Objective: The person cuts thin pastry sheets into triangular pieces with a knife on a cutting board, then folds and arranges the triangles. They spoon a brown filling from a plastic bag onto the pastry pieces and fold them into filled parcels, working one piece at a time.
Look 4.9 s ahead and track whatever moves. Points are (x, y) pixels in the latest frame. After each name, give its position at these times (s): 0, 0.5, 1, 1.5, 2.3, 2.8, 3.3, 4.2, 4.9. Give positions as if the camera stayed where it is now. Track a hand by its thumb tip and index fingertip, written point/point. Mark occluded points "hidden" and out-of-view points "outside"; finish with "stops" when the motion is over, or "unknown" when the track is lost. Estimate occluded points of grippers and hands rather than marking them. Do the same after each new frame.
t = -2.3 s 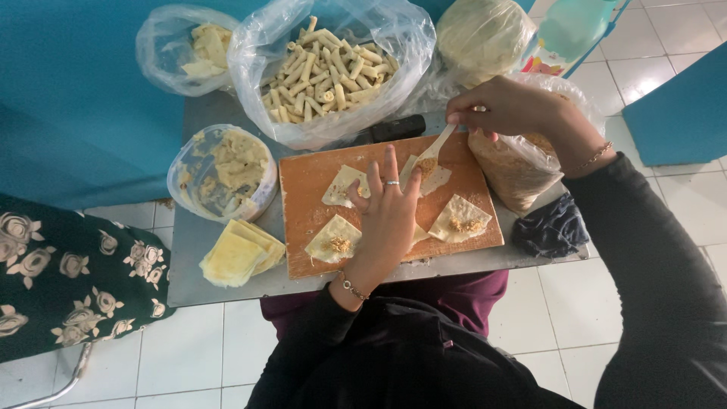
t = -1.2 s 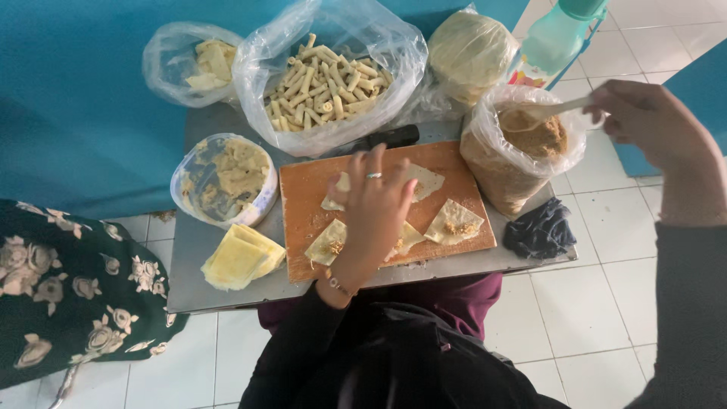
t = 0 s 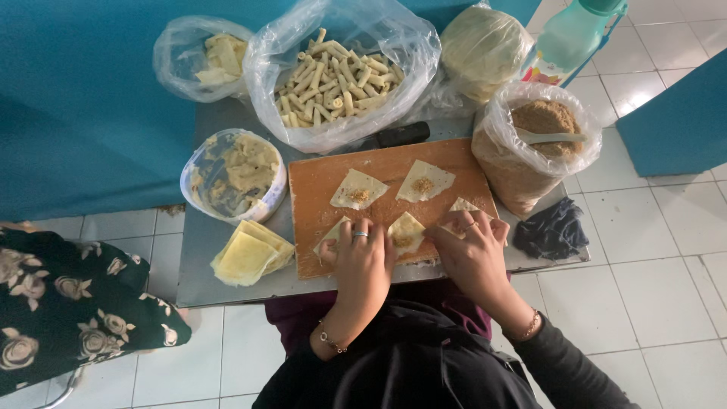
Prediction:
left hand: (389, 238)/(382, 238) (406, 241)/(406, 221) (405, 244)/(406, 230) (403, 262)/(404, 243) (408, 255)/(402, 246) (409, 243)/(397, 241) (394, 247)/(400, 239) (391, 248)/(399, 236) (392, 240)/(399, 224)
right hand: (435, 241)/(427, 231) (423, 245)/(417, 229) (425, 251)/(423, 231) (421, 257)/(428, 224) (417, 253)/(416, 235) (415, 243)/(419, 220) (419, 243)/(414, 237) (412, 243)/(412, 231) (412, 242)/(411, 232)

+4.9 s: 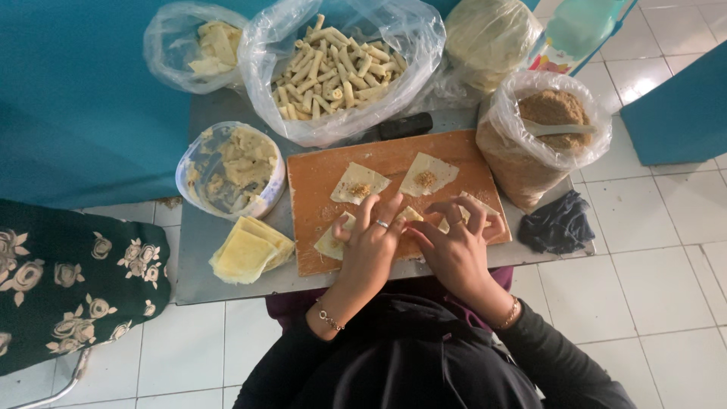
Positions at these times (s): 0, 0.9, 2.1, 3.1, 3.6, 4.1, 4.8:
filled pastry piece: (333, 240) (333, 240) (333, 240) (338, 234) (340, 234) (338, 235) (341, 228)
left hand: (393, 234)/(400, 217) (394, 225)/(401, 197) (326, 248)/(325, 231) (352, 251)/(353, 225) (351, 251)/(347, 237) (350, 251)/(346, 241) (345, 237)/(347, 229)
right hand: (414, 236)/(413, 226) (421, 234)/(409, 209) (380, 246)/(392, 236) (366, 241)/(373, 211) (364, 253)/(369, 213) (368, 245)/(361, 214) (364, 239)/(360, 231)

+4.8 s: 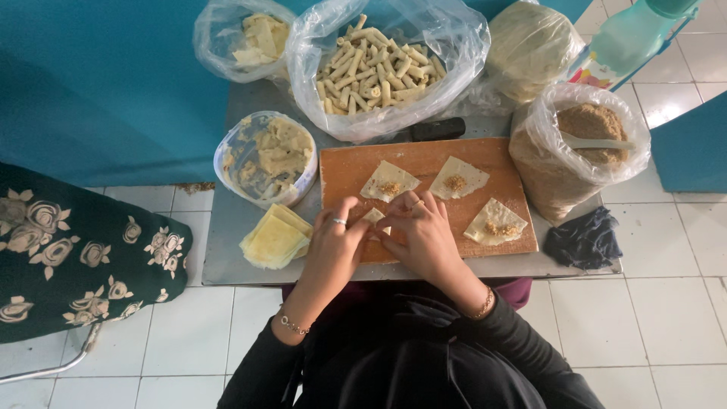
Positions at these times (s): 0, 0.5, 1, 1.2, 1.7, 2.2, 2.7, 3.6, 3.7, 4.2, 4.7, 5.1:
filled pastry piece: (375, 220) (374, 221) (373, 219) (375, 218) (373, 219) (374, 217) (375, 216) (372, 208) (372, 207) (365, 157) (365, 138) (363, 140)
left hand: (365, 234)/(368, 226) (367, 236)/(365, 231) (360, 234)/(360, 229) (358, 231)/(360, 228) (358, 235)/(363, 227) (365, 232)/(365, 227) (366, 230)/(368, 217) (354, 227)/(365, 199) (354, 227)/(364, 192) (357, 192)/(352, 173) (359, 188)/(356, 183) (363, 200)/(359, 195)
right hand: (383, 237)/(381, 229) (376, 243)/(379, 232) (382, 235)/(379, 228) (380, 238)/(382, 229) (380, 234)/(381, 229) (382, 232)/(379, 224) (383, 230)/(381, 220) (381, 217)/(376, 206) (381, 215)/(374, 202) (408, 125)/(411, 80) (380, 149)/(386, 144) (365, 137)/(368, 132)

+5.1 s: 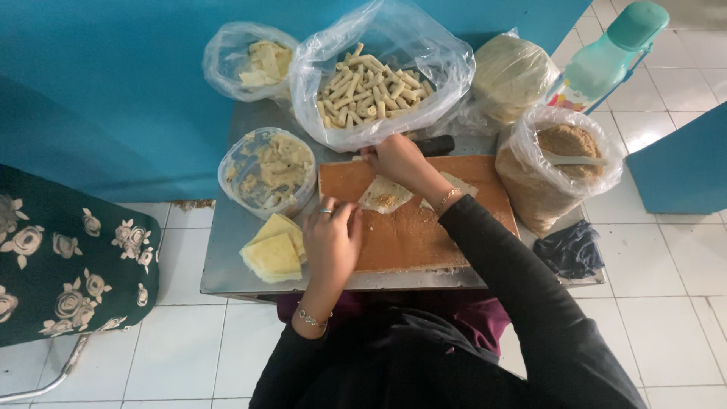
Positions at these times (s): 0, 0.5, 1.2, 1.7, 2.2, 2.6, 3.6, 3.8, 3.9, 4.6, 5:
left hand: (358, 213)/(355, 208) (362, 216)/(360, 209) (450, 247)/(435, 237) (460, 251)/(451, 241) (477, 246)/(476, 237) (473, 254)/(494, 228) (476, 248)/(469, 242) (479, 252)/(471, 239) (479, 251)/(472, 240) (472, 247)/(470, 238) (469, 241)/(467, 236)
right hand: (361, 154)/(364, 150) (370, 176)/(368, 159) (494, 182)/(486, 157) (498, 244)/(506, 232) (499, 242)/(511, 223) (493, 246)/(512, 218) (493, 256)/(497, 207) (493, 247)/(495, 216) (491, 246)/(490, 232) (484, 240)/(484, 231) (484, 248)/(483, 236)

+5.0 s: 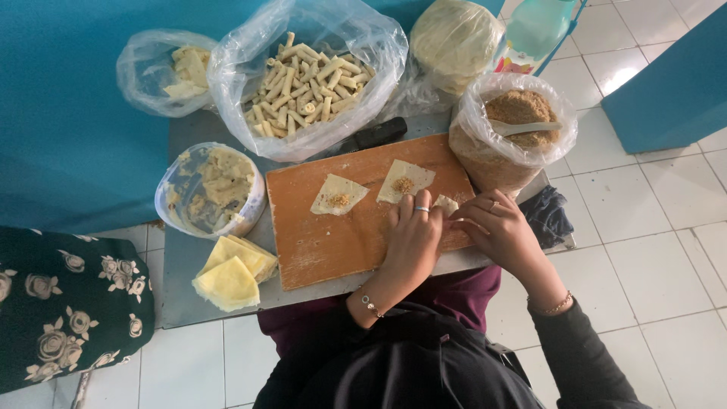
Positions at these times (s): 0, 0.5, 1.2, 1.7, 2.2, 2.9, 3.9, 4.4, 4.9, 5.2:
filled pastry piece: (445, 207) (444, 206) (442, 203) (438, 198) (431, 194) (396, 235) hidden hidden hidden hidden
left hand: (442, 223)/(439, 218) (439, 224)/(439, 219) (428, 218)/(430, 213) (425, 215)/(424, 206) (407, 209)/(406, 189) (350, 208)/(346, 203) (387, 193)/(388, 181) (400, 177)/(398, 161) (405, 180)/(404, 159) (414, 184)/(412, 165)
right hand: (458, 228)/(455, 216) (459, 219)/(452, 209) (462, 222)/(447, 206) (460, 221)/(441, 194) (451, 206)/(440, 187) (407, 227)/(401, 221) (434, 172)/(444, 165) (425, 170)/(432, 153) (418, 174)/(421, 137) (425, 176)/(420, 134)

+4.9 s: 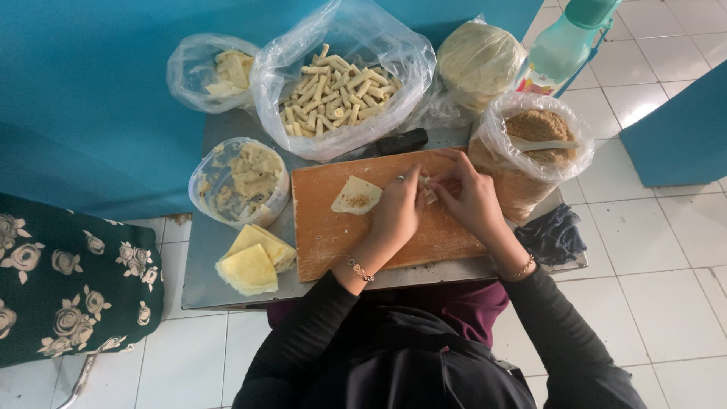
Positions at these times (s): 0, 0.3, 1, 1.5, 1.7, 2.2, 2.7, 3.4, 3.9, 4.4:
filled pastry piece: (426, 186) (430, 187) (422, 181) (420, 177) (421, 177) (421, 176) (418, 175) (420, 171) (419, 168) (409, 163)
left hand: (421, 189)/(422, 169) (429, 194)/(429, 175) (418, 191)/(416, 189) (422, 188)/(418, 187) (421, 185)/(417, 180) (415, 188)/(414, 183) (411, 190)/(411, 189) (407, 184)/(405, 186) (407, 185)/(407, 185) (392, 178)/(394, 156)
right hand: (433, 185)/(440, 149) (441, 187)/(439, 146) (435, 199)/(429, 172) (433, 186)/(424, 182) (432, 181)/(426, 176) (431, 196)/(427, 188) (430, 185)/(424, 181) (437, 185)/(425, 177) (432, 190)/(422, 171) (426, 176)/(419, 164)

